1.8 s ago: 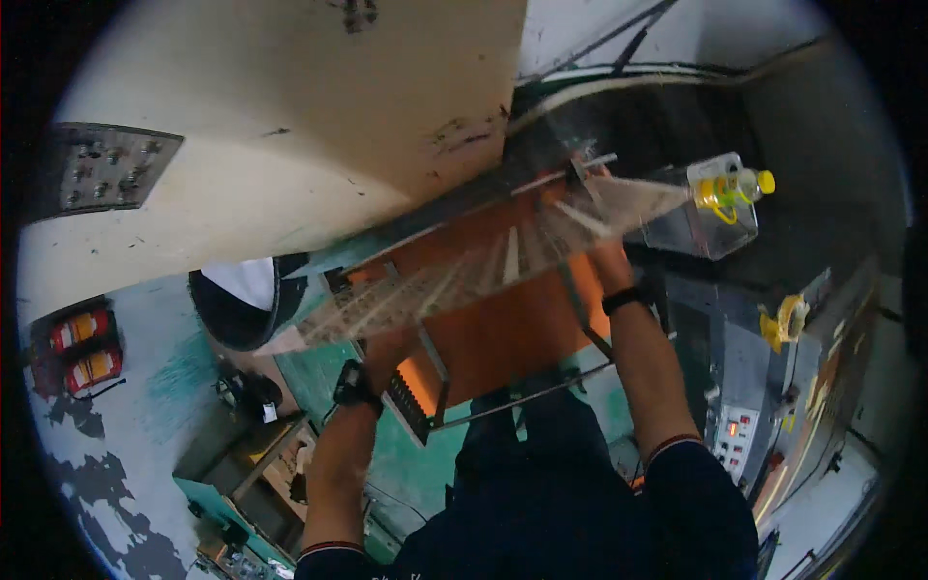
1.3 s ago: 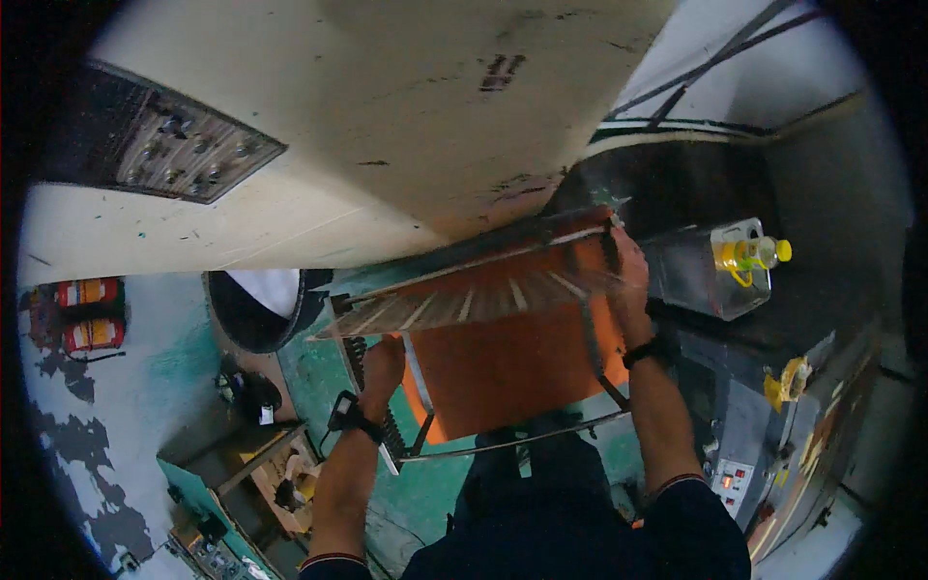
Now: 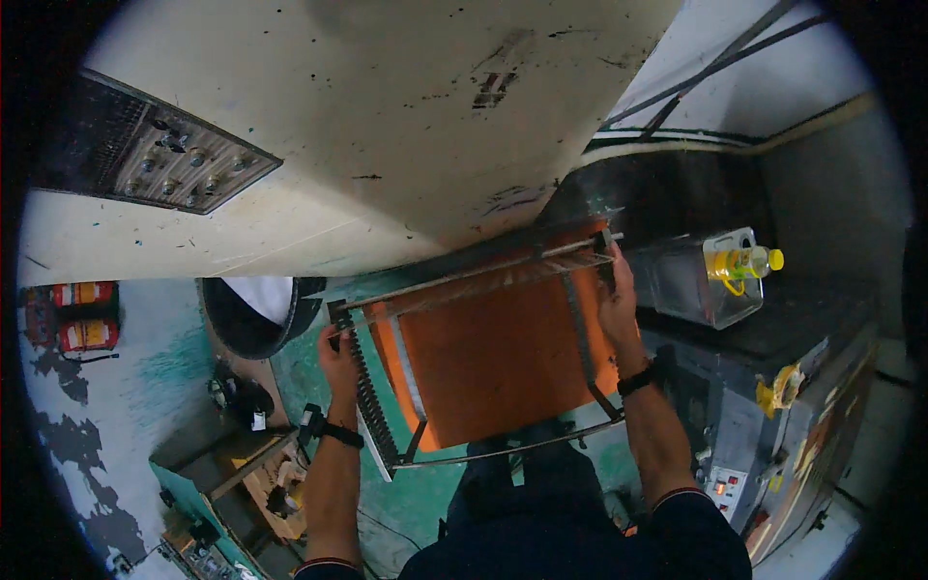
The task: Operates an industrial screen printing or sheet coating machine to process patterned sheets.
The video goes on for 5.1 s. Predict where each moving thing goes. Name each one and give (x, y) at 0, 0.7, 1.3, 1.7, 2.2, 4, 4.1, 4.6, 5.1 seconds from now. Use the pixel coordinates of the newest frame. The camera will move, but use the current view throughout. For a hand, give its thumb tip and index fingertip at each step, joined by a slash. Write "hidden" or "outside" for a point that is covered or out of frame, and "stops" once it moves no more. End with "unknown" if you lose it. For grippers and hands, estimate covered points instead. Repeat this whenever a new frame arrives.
left hand: (345, 333)/(335, 326) (341, 329)/(335, 323) (340, 329)/(335, 327) (349, 328)/(339, 318) (355, 334)/(340, 321) (356, 333)/(345, 318) (355, 335)/(344, 320) (360, 326)/(347, 314) (309, 323)/(310, 318)
right hand: (604, 275)/(612, 249) (614, 279)/(620, 252) (609, 286)/(618, 257) (604, 281)/(621, 249) (576, 228)/(571, 211) (613, 245)/(613, 226) (605, 241)/(604, 223) (636, 234)/(636, 223) (661, 259)/(658, 251)

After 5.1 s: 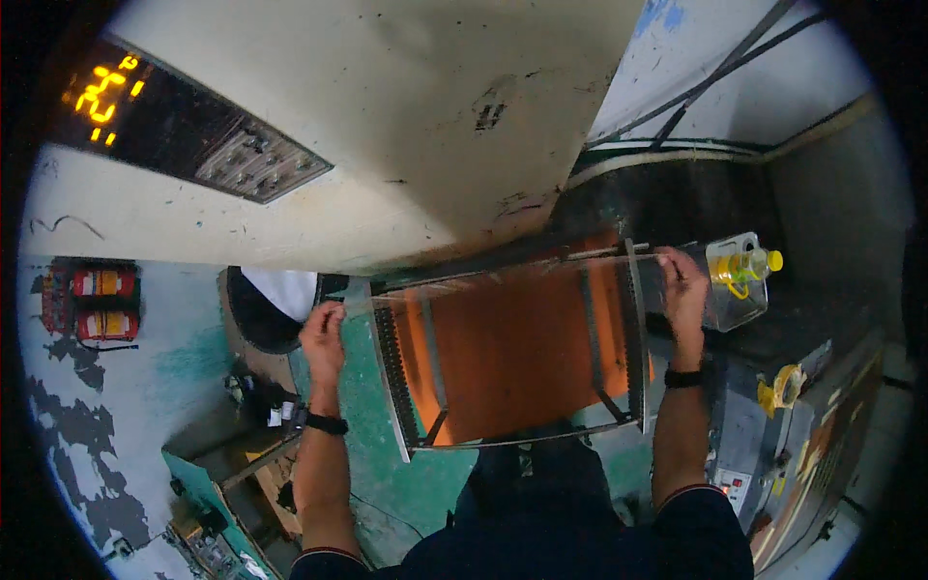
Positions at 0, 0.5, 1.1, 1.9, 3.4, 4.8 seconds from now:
left hand: (337, 312)/(338, 308) (298, 309)/(301, 307) (303, 314)/(305, 312) (360, 314)/(360, 303) (411, 360)/(382, 341) (410, 357)/(378, 337)
right hand: (663, 259)/(660, 252) (719, 273)/(716, 260) (698, 265)/(696, 251) (648, 262)/(645, 252) (575, 246)/(584, 243) (559, 246)/(584, 233)

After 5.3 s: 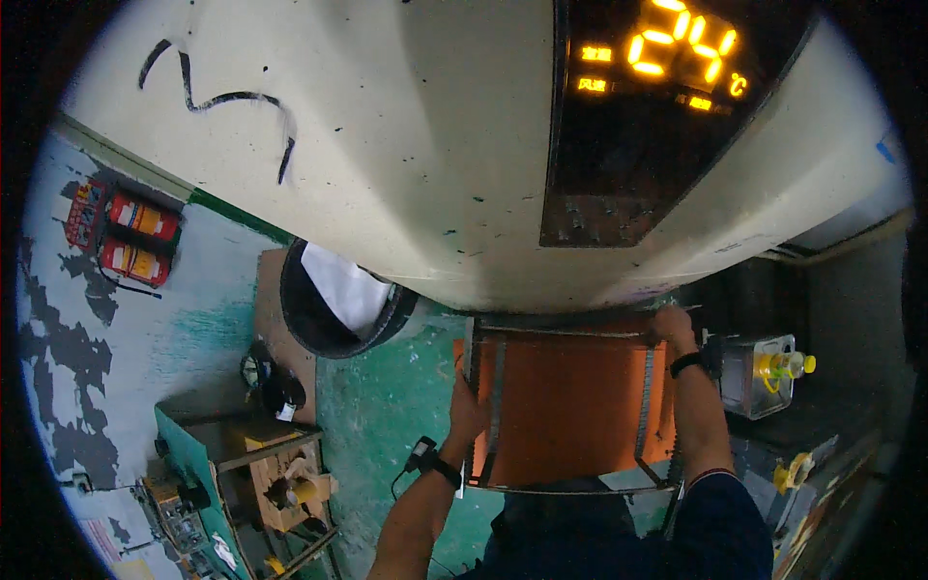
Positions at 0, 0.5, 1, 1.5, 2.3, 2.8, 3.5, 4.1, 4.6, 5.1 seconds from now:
copper patterned sheet: (568, 342) (568, 342) (585, 333) (613, 431) (583, 500) (585, 504) (585, 508) (582, 495) (546, 459) (547, 463)
left hand: (489, 397)/(463, 366) (469, 361)/(455, 332) (456, 338)/(459, 335) (410, 460)/(414, 456) (416, 515)/(417, 511) (416, 521)/(418, 517) (416, 516)/(417, 511) (436, 504)/(440, 498) (418, 437)/(424, 438) (459, 446)/(457, 442)
right hand: (648, 328)/(661, 324) (723, 330)/(723, 322) (708, 345)/(708, 337) (789, 452)/(793, 443) (737, 520)/(739, 514) (733, 521)/(735, 514) (724, 527)/(724, 523) (707, 500)/(707, 495) (621, 479)/(627, 476) (627, 474)/(620, 476)

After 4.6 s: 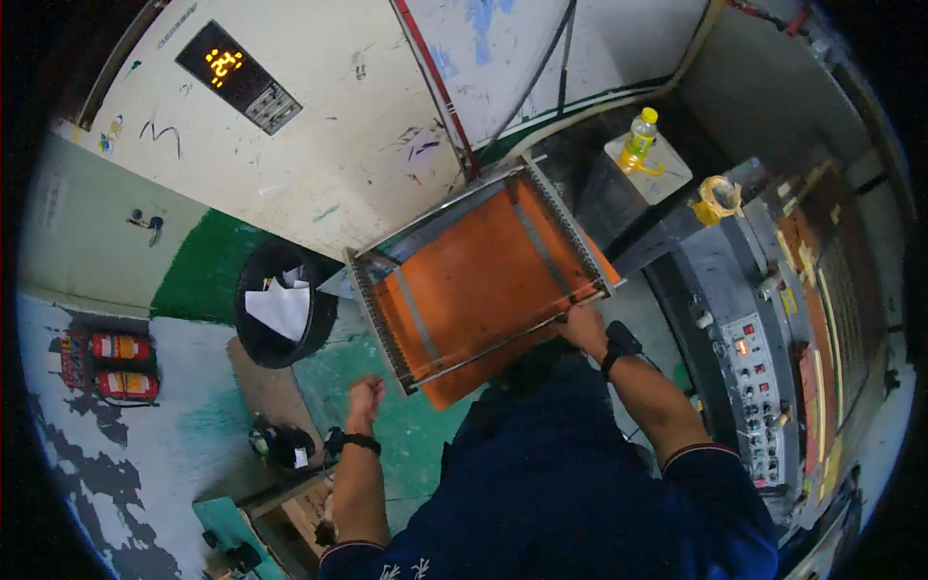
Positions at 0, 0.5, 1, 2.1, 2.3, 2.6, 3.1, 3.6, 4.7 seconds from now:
copper patterned sheet: (490, 345) (497, 346) (505, 338) (598, 295) (635, 313) (619, 311) (624, 361) (693, 401) (693, 401)
left hand: (370, 372)/(378, 375) (407, 367)/(407, 368) (405, 367)/(405, 370) (509, 348)/(511, 346) (529, 278)/(525, 277) (523, 219)/(520, 224) (569, 250)/(565, 250) (569, 352)/(566, 347) (565, 387)/(565, 385)
right hand: (562, 322)/(569, 319) (576, 323)/(573, 330) (574, 314)/(577, 318) (696, 459)/(698, 456) (768, 480)/(763, 478) unknown

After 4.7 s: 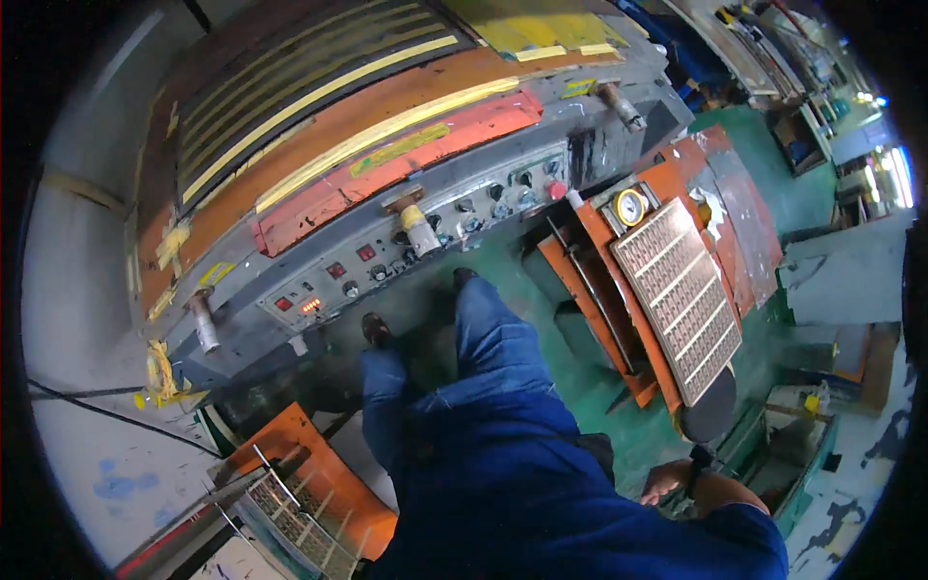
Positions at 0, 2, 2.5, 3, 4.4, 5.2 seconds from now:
copper patterned sheet: (307, 522) (296, 525) (279, 550) hidden (245, 104) (266, 113)
left hand: (385, 509)/(389, 499) (297, 521)/(289, 525) (259, 569)/(262, 574) outside/(170, 573) (174, 206)/(160, 186) (182, 208)/(175, 176)
right hand: (644, 500)/(641, 502) (632, 36)/(608, 27) (479, 59)/(440, 75) (159, 389)/(200, 409) (515, 19)/(506, 22) (489, 36)/(489, 28)

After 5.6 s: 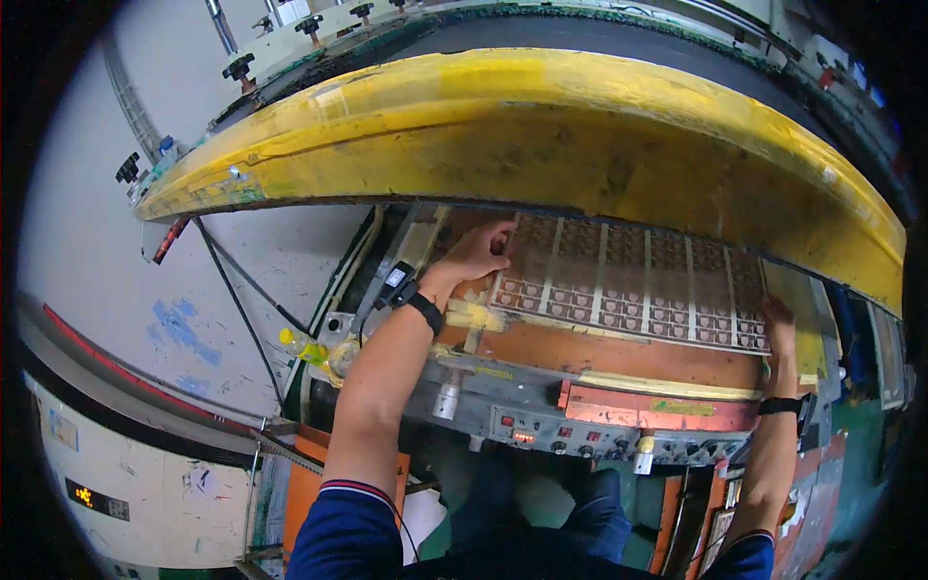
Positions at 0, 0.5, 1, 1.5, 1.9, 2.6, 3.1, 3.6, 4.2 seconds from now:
copper patterned sheet: (635, 271) (624, 273) (617, 337) (510, 531) (561, 538) (648, 303) (633, 272) stops
left hand: (506, 265)/(511, 231) (494, 267)/(495, 230) (434, 305)/(438, 298) (461, 475)/(459, 454) (550, 511)/(590, 471) (446, 301)/(448, 280) (504, 271)/(505, 238) (502, 276)/(502, 242) (500, 278)/(504, 245)
right hand: (764, 303)/(764, 297) (757, 299)/(757, 293) (748, 407)/(748, 396) (714, 535)/(756, 475) (683, 505)/(681, 499) (788, 336)/(780, 336) (765, 304)/(767, 288) stops

